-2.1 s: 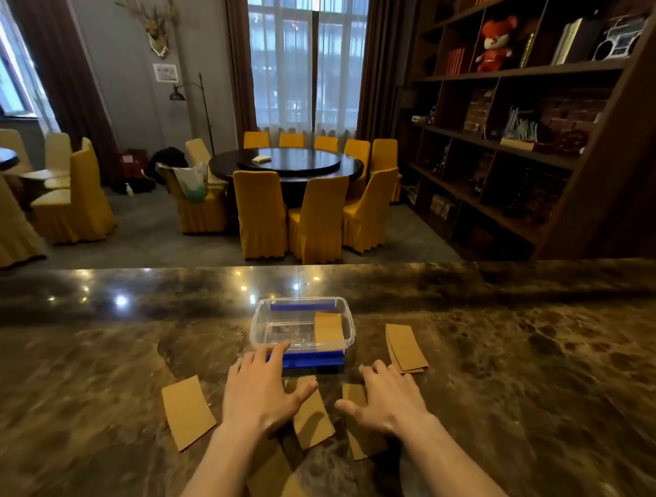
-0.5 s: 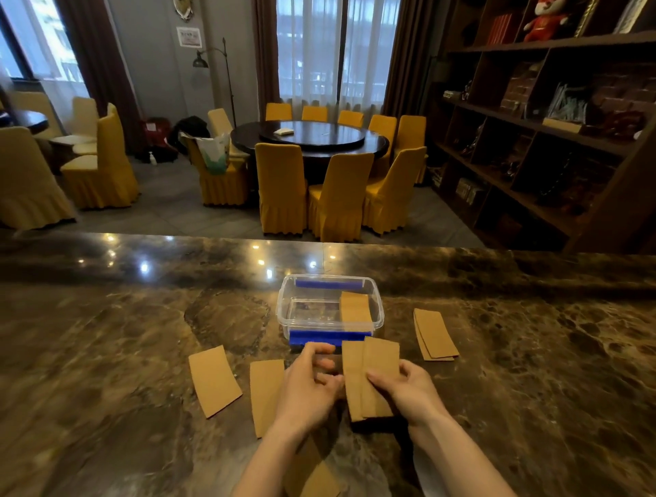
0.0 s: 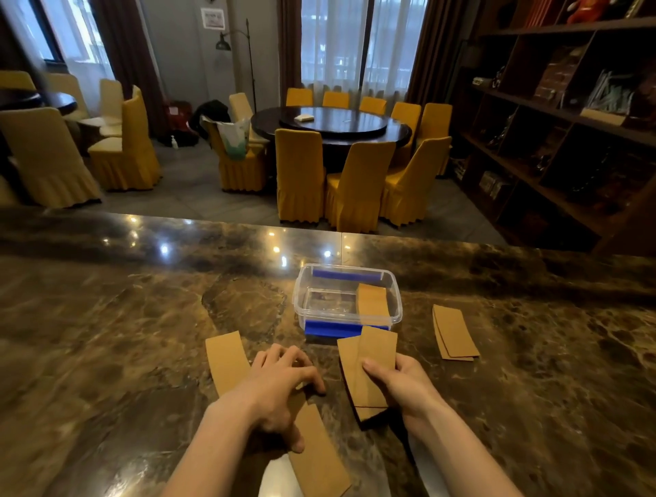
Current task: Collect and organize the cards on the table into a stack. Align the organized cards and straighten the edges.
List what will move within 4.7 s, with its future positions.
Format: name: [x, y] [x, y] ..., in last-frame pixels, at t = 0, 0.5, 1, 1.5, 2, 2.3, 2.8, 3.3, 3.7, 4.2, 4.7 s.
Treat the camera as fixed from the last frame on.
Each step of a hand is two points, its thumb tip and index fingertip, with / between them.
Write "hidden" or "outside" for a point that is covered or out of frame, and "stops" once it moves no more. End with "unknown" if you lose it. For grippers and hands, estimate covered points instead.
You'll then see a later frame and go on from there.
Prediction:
stack of brown cards: [371, 371] [354, 367] [361, 366] [353, 365] [348, 359] [354, 362] [345, 347] [393, 342] [458, 338] [460, 324] [460, 333]
brown card: [317, 453] [335, 395] hidden hidden hidden hidden hidden hidden hidden hidden hidden
brown card: [293, 405] [287, 398] [289, 391] [298, 379] hidden hidden hidden hidden hidden hidden hidden
brown card: [228, 363] [228, 363] [228, 363] [228, 363] [228, 363] [242, 363] [292, 349] hidden hidden hidden hidden
left hand: [309, 445]/[326, 391] [315, 359]/[326, 348] [304, 334]/[296, 317] [305, 357]/[306, 325] [277, 323]/[270, 301] [262, 359]/[232, 318] [291, 317]/[292, 289] [383, 339]/[371, 303] [455, 341]/[438, 313] [463, 326]/[423, 296] [470, 338]/[445, 317]
right hand: [363, 359]/[363, 352] [351, 348]/[345, 335] [358, 351]/[358, 336] [347, 352]/[342, 342] [346, 345]/[343, 334] [349, 349]/[349, 337] [342, 334]/[341, 322] [388, 338]/[385, 322] [467, 347]/[476, 331] [466, 324]/[472, 312] [472, 317]/[470, 320]

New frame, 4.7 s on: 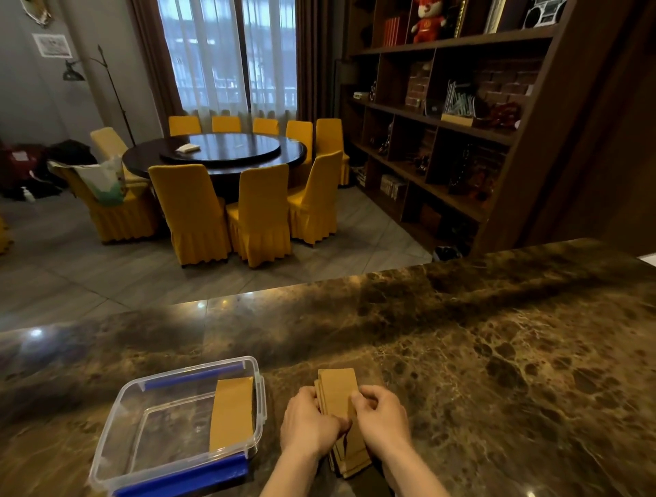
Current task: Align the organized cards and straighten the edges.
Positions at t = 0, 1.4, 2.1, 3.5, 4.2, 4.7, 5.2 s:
stack of brown cards: [342, 418] [355, 417] [356, 423] [338, 439] [350, 438] [353, 445] [352, 446]
left hand: [353, 422]/[327, 396] [339, 383]/[353, 376] [344, 379]/[354, 406] [327, 418]/[321, 397] [312, 413]/[321, 397] [309, 414]/[323, 403] [314, 413]/[329, 411]
right hand: [354, 390]/[356, 389] [363, 380]/[338, 400] [372, 386]/[350, 391] [366, 403]/[360, 421] [374, 399]/[377, 427] [376, 401]/[379, 432] [379, 401]/[379, 432]

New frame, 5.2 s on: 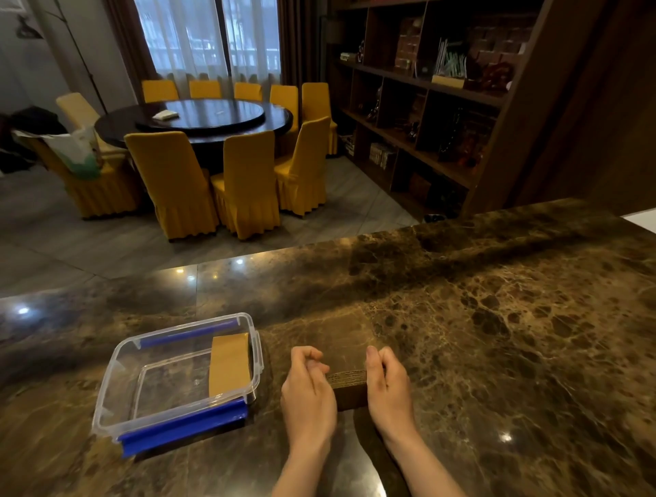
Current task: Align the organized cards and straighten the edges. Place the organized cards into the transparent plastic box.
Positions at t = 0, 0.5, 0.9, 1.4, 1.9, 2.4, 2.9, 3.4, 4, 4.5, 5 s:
stack of brown cards: [346, 388] [356, 383] [349, 357] [324, 341] [295, 321] [193, 331] [177, 362] [184, 369] [190, 369] [187, 371] [183, 369]
left hand: [309, 361]/[324, 358] [355, 390]/[357, 368] [351, 365]/[347, 346] [331, 336]/[323, 324] [283, 324]/[267, 302] [179, 335]/[154, 314] [164, 368]/[143, 336] [172, 384]/[167, 347] [180, 381]/[176, 346] [188, 378]/[174, 340] [183, 378]/[175, 348]
right hand: [371, 349]/[371, 376] [372, 349]/[370, 376] [375, 340]/[371, 341] [333, 355]/[338, 333] [309, 330]/[313, 306] [205, 330]/[216, 303] [195, 351]/[202, 335] [195, 365]/[197, 359] [200, 366]/[203, 348] [193, 361]/[195, 351] [178, 367]/[191, 355]

